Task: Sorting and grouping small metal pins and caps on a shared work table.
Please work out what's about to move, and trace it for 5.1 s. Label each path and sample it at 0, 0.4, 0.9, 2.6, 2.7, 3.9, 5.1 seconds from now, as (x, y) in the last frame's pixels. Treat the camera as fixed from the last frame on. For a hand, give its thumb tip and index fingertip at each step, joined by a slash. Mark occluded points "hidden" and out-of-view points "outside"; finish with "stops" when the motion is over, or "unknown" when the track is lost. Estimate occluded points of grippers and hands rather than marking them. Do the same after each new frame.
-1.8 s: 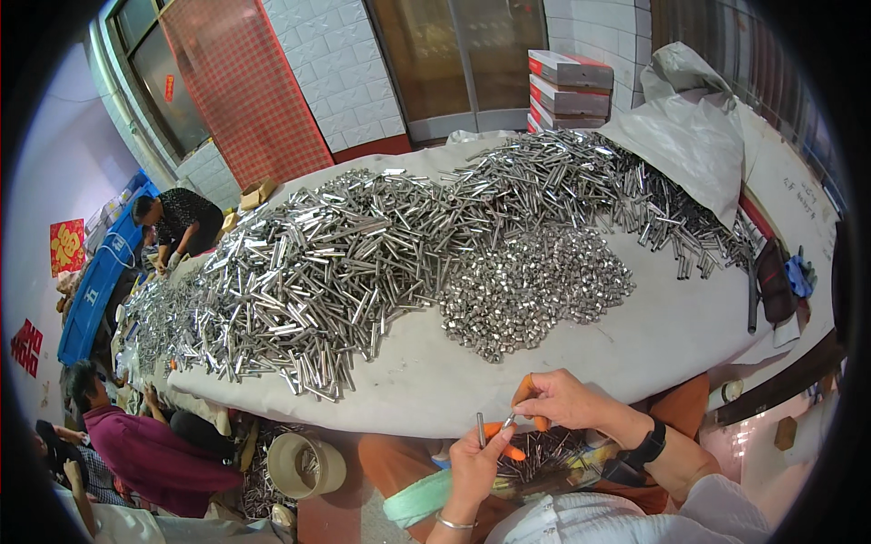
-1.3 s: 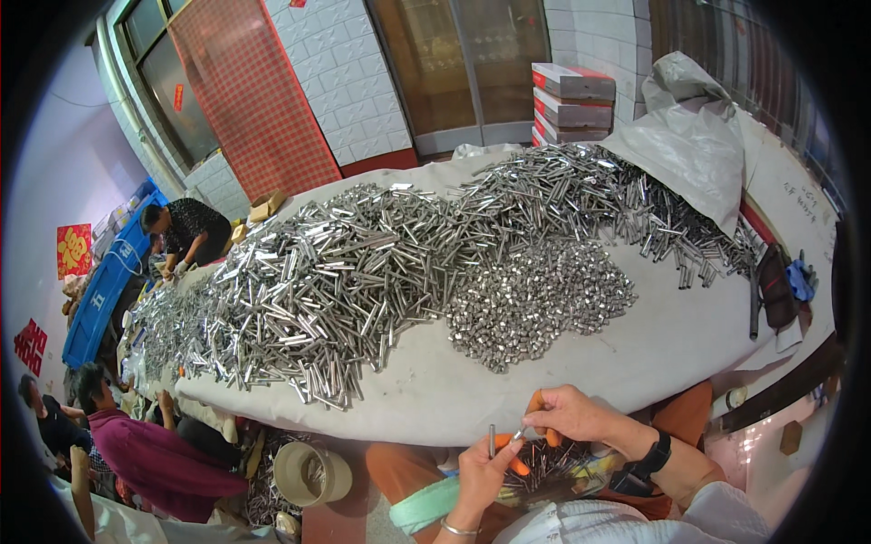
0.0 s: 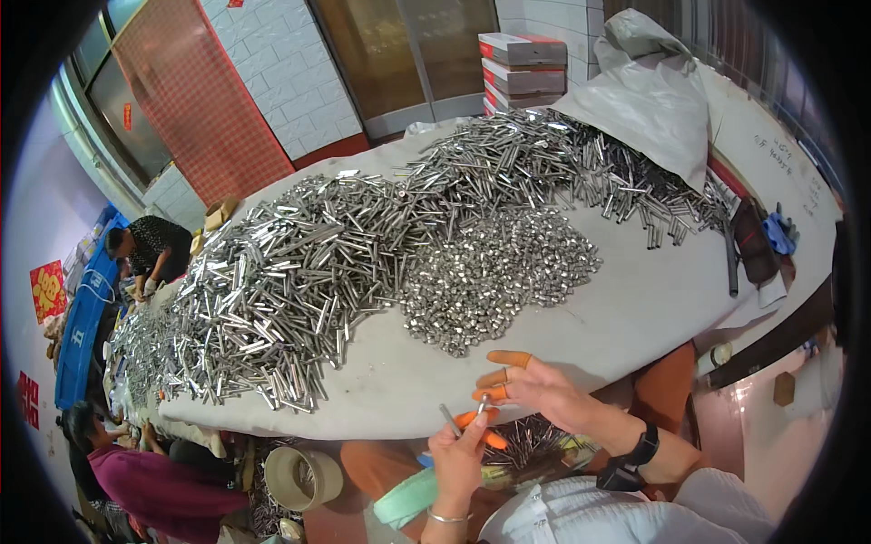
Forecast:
metal pin assembly: (482, 407) (493, 408) (521, 421) hidden hidden hidden hidden
metal pin assembly: (450, 422) (461, 420) (483, 420) (515, 411) (515, 411) (488, 410) (500, 418)
left hand: (482, 415)/(489, 411) (495, 420)/(502, 415) (509, 421)/(516, 419) (525, 426)/(531, 426) (524, 426)/(531, 426) (493, 418)/(502, 416) (501, 423)/(506, 426)
right hand: (522, 373)/(506, 362) (527, 372)/(508, 361) (609, 278)/(609, 270) (528, 379)/(526, 354) (524, 383)/(521, 358) (525, 341)/(526, 335) (507, 403)/(504, 403)

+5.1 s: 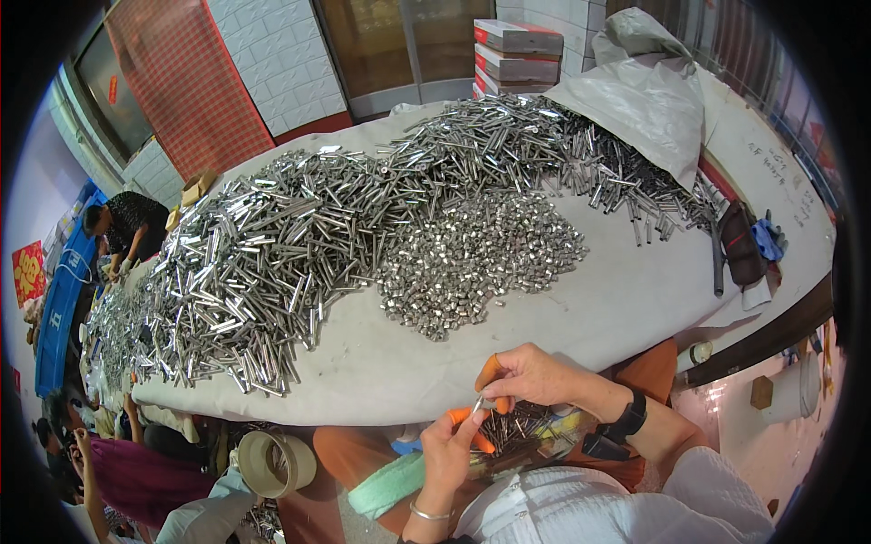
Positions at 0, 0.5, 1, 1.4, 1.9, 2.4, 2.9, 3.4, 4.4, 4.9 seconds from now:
metal pin assembly: (478, 407) (470, 407) (459, 396) (464, 400) (458, 402) hidden hidden hidden hidden hidden
bunch of metal pins: hidden hidden hidden hidden hidden hidden hidden (363, 339) (372, 385) (370, 390)
left hand: (479, 412)/(484, 415) (474, 411)/(482, 413) (462, 405)/(471, 408) (465, 408)/(474, 409) (459, 412)/(469, 410) (491, 434)/(478, 419) (428, 415)/(430, 408) (402, 402)/(410, 394) (377, 381)/(384, 379) (382, 382)/(392, 378)
right hand: (485, 391)/(482, 391) (480, 386)/(493, 403) (499, 359)/(477, 349) (498, 356)/(478, 349) (476, 363)/(463, 349) (375, 329)/(366, 319) (335, 317)/(333, 316) (386, 331)/(379, 328) (381, 307)/(376, 302) (368, 286)/(372, 283)

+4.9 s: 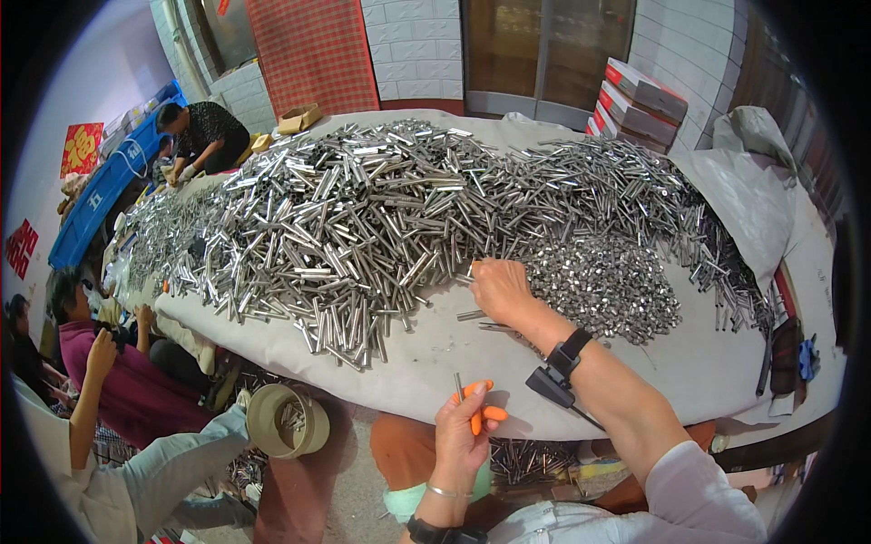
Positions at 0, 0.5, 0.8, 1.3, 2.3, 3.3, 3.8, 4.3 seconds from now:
bunch of metal pins: (460, 390) (492, 388) (527, 414) (492, 400) (509, 413) (527, 422) (500, 416) (521, 416)
short steel tube: (493, 326) (493, 326) (493, 326) (493, 326) (493, 326) (570, 378) hidden hidden
short steel tube: (471, 316) (471, 316) (471, 316) (471, 316) (471, 316) (471, 316) (474, 312) (539, 365)
left hand: (478, 386)/(485, 384) (494, 383)/(521, 386) (532, 404)/(553, 410) (506, 404)/(510, 399) (521, 411)/(531, 407) (547, 426)/(549, 423) (514, 420)/(519, 417) (535, 421)/(540, 419)
right hand: (481, 284)/(486, 282) (558, 379)/(559, 372) (565, 403)/(554, 387) (493, 298)/(496, 294) (507, 336)/(512, 329) (570, 373)/(562, 354) (497, 334)/(505, 333) (560, 352)/(555, 349)

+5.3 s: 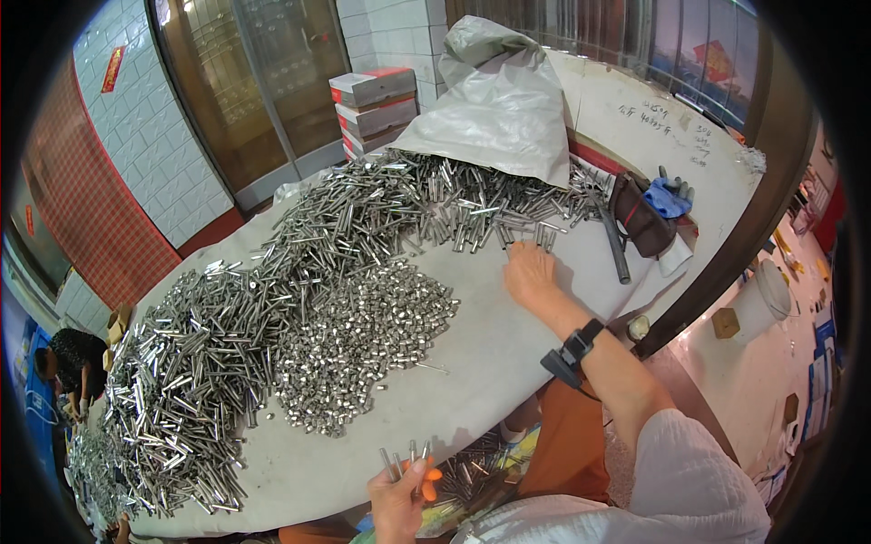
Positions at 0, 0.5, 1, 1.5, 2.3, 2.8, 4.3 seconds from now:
bunch of metal pins: (404, 464) (419, 458) (432, 464) (427, 459) (429, 456) (426, 460) (390, 461)
left hand: (421, 462)/(424, 461) (436, 459)/(439, 457) (452, 468)/(451, 465) (440, 462)/(442, 461) (444, 461)/(448, 465) (445, 464)/(448, 464) (398, 461)/(402, 450)
right hand: (510, 268)/(515, 260) (445, 404)/(441, 402) (424, 452)/(425, 447) (535, 249)/(534, 238) (420, 433)/(411, 403) (414, 439)/(405, 423) (421, 491)/(388, 433)

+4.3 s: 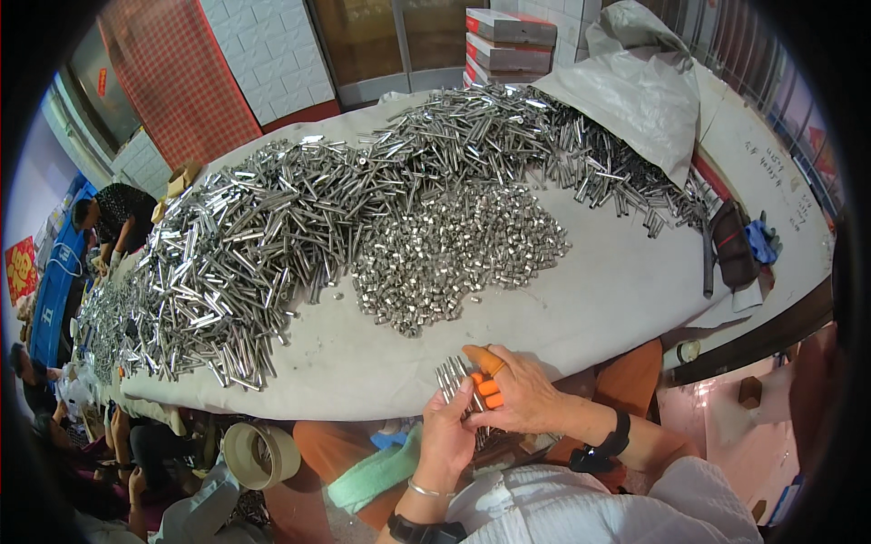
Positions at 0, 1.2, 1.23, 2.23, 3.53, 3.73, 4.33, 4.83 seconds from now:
bunch of metal pins: (456, 381) (465, 391) (464, 392) (468, 382) (467, 398) (470, 389) stops
left hand: (463, 383)/(471, 373) (475, 396)/(481, 390) (476, 398)/(481, 392) (483, 403)/(484, 397) (481, 408)/(481, 403) (483, 402)/(483, 396) stops
right hand: (475, 422)/(469, 349) (488, 370)/(478, 364) (489, 370)/(478, 364) (495, 370)/(492, 370) (489, 380)/(492, 382) (486, 370)/(501, 380) (503, 360)/(506, 379) (522, 346)/(498, 338)

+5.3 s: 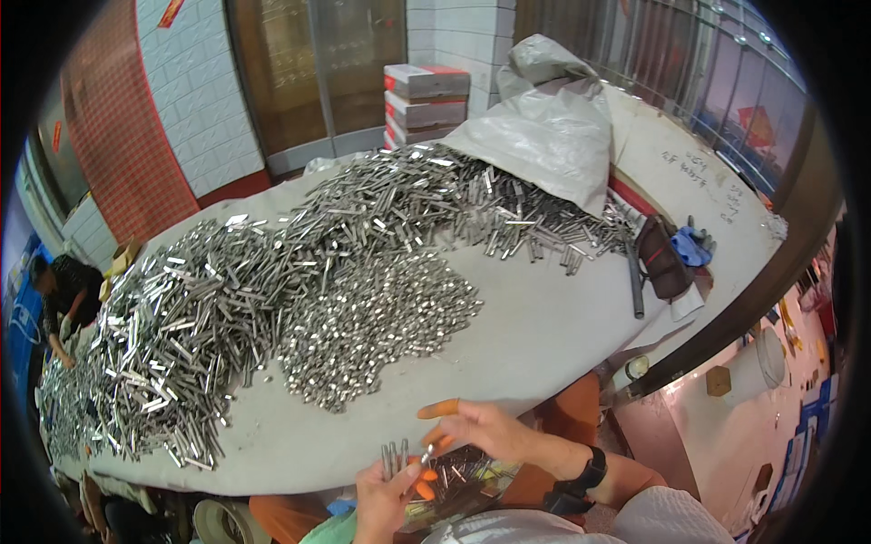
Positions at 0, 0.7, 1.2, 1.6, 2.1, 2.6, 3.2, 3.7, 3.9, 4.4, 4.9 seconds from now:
bunch of metal pins: (404, 460) (390, 451) (394, 455) (388, 456) (385, 452) (392, 454) (389, 458) (392, 461) (395, 462) (395, 459) (386, 459)
left hand: (416, 463)/(419, 458) (404, 451)/(417, 450) (409, 458)/(420, 455) (403, 459)/(412, 457) (399, 455)/(408, 453) (406, 462)/(412, 457) (405, 463)/(412, 458) (407, 468)/(413, 463) (411, 468)/(415, 465) (410, 466)/(416, 464) (400, 464)/(406, 460)
right hand: (448, 416)/(430, 408) (578, 272)/(579, 264) (473, 365)/(471, 356) (439, 362)/(438, 354) (423, 375)/(426, 368) (412, 435)/(405, 430) (411, 428)/(403, 421) (413, 441)/(401, 435) (416, 444)/(402, 439) (402, 433)/(412, 435) (430, 394)/(415, 398)

